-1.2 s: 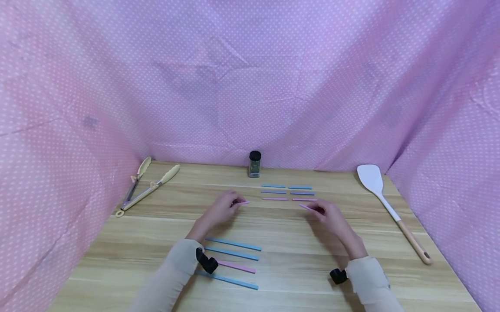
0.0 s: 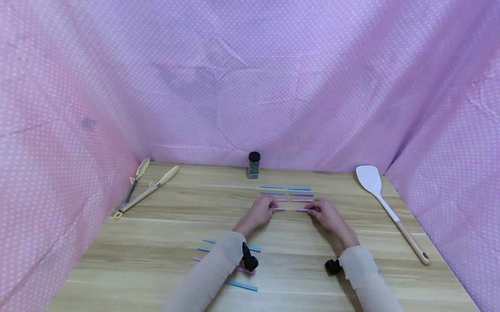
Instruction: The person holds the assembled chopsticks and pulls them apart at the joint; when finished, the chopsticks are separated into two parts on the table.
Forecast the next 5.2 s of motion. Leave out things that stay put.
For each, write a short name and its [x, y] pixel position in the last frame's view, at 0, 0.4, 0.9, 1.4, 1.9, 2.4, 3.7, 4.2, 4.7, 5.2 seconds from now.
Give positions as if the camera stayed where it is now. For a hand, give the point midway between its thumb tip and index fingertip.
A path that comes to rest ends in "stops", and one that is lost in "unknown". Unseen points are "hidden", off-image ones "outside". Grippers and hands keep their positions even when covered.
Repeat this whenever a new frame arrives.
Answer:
blue chopstick tip half: [211, 241] [211, 241] [211, 241] [211, 241] [211, 241] [211, 241] [216, 244] [217, 240] [230, 229] [238, 228]
blue chopstick handle half: [253, 250] [253, 250] [253, 250] [253, 250] [253, 250] [253, 250] [243, 249] [246, 244] [257, 231] [260, 230]
left hand: [275, 211] [276, 211] [277, 210] [277, 210] [271, 208] [237, 217] [214, 243] [216, 238] [231, 230] [240, 228]
right hand: [306, 212] [306, 211] [304, 210] [304, 211] [299, 211] [286, 216] [252, 251] [254, 247] [262, 233] [255, 230]

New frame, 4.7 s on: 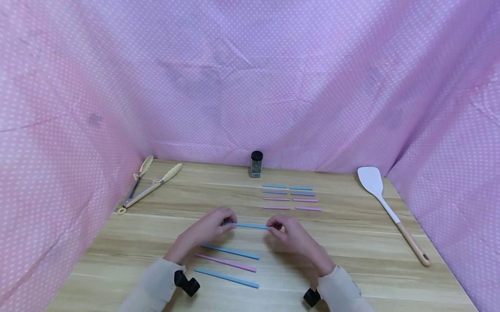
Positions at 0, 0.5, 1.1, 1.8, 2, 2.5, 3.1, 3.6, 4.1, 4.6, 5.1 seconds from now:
blue chopstick tip half: [236, 224] [244, 223] [249, 219] [249, 218] [249, 218] [218, 203] [234, 206] [253, 210] [272, 215] [278, 218] [281, 216]
blue chopstick handle half: [263, 227] [265, 225] [265, 223] [266, 220] [266, 221] [292, 214] [305, 213] [314, 215] stops
left hand: [234, 228] [243, 226] [249, 223] [248, 221] [248, 221] [218, 207] [233, 210] [252, 213] [272, 218] [277, 220] [280, 217]
right hand: [264, 231] [257, 228] [257, 225] [259, 224] [259, 224] [287, 216] [301, 215] [313, 218] stops

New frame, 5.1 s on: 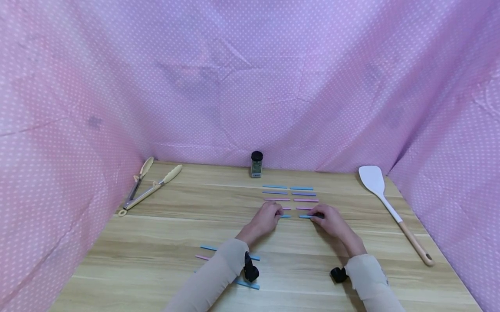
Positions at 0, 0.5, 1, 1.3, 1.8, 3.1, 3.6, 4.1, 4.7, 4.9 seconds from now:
blue chopstick tip half: [209, 249] [209, 249] [209, 249] [209, 249] [209, 249] [213, 255] [215, 248] [227, 235] [240, 228] [240, 228]
blue chopstick handle half: [255, 257] [255, 257] [255, 257] [255, 257] [255, 257] [243, 259] [247, 251] [257, 236] [264, 230] [262, 229]
left hand: [280, 218] [281, 218] [280, 217] [274, 217] [239, 221] [211, 249] [214, 243] [230, 232] [242, 224] [244, 225]
right hand: [310, 219] [309, 218] [308, 217] [305, 218] [288, 226] [253, 261] [257, 251] [263, 236] [258, 229] [256, 228]

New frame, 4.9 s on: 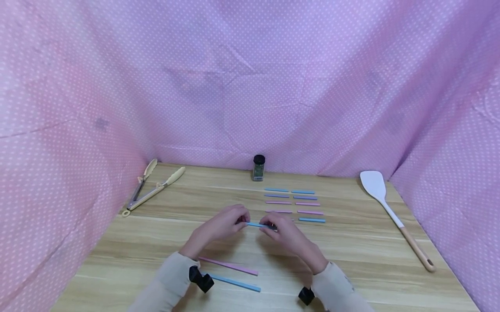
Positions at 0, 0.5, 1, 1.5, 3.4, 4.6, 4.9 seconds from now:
blue chopstick tip half: [246, 224] [248, 222] [249, 221] [249, 221] [207, 202] [237, 209] [250, 212]
blue chopstick handle half: [266, 226] [265, 225] [266, 223] [266, 223] [312, 211] [322, 218] [320, 221]
left hand: [247, 226] [249, 226] [250, 223] [250, 224] [206, 205] [237, 212] [250, 216]
right hand: [258, 230] [258, 228] [260, 226] [261, 227] [309, 214] [322, 220] [320, 223]

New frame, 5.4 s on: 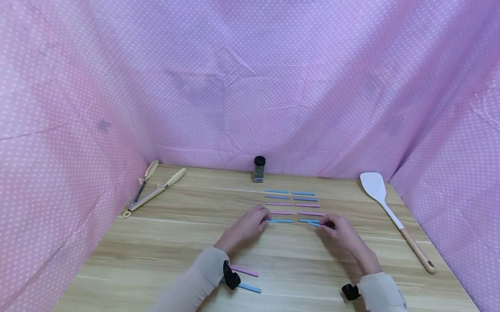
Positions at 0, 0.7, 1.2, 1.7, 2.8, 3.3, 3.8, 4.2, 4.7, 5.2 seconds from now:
blue chopstick tip half: [266, 221] [283, 231] stops
pink chopstick tip half: [212, 261] [212, 261] [212, 261] [212, 261] [212, 261] [215, 263] [216, 259] [224, 239] [247, 217] [256, 216]
pink chopstick handle half: [245, 271] [245, 271] [245, 271] [245, 271] [245, 271] [246, 269] [248, 268] [256, 247] [278, 222] [276, 219]
left hand: [268, 223] [283, 232] [285, 232] [285, 231] [215, 248] [211, 261] [211, 261] [219, 242] [246, 222] [258, 220]
right hand: [320, 228] [313, 233] [313, 232] [312, 232] [271, 249] [253, 270] [253, 276] [263, 255] [282, 228] [268, 223]

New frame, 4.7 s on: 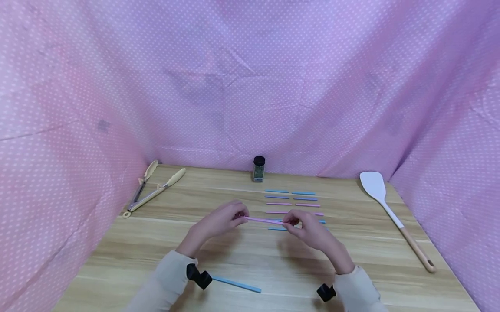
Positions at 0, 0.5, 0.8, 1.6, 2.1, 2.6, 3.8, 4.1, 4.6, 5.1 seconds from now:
pink chopstick tip half: [246, 218] [255, 216] [258, 212] [258, 209] [259, 209] [210, 192] [267, 228] [279, 236] [282, 240] [282, 241]
pink chopstick handle half: [277, 223] [275, 220] [277, 217] [278, 211] [279, 212] [321, 203] [322, 230] [321, 236] [318, 240] [316, 241]
left hand: [246, 222] [257, 220] [260, 217] [260, 211] [260, 211] [213, 194] [268, 232] [277, 240] [282, 242] [282, 244]
right hand: [281, 228] [268, 223] [269, 220] [272, 215] [275, 214] [317, 205] [323, 233] [321, 239] [318, 242] [316, 244]

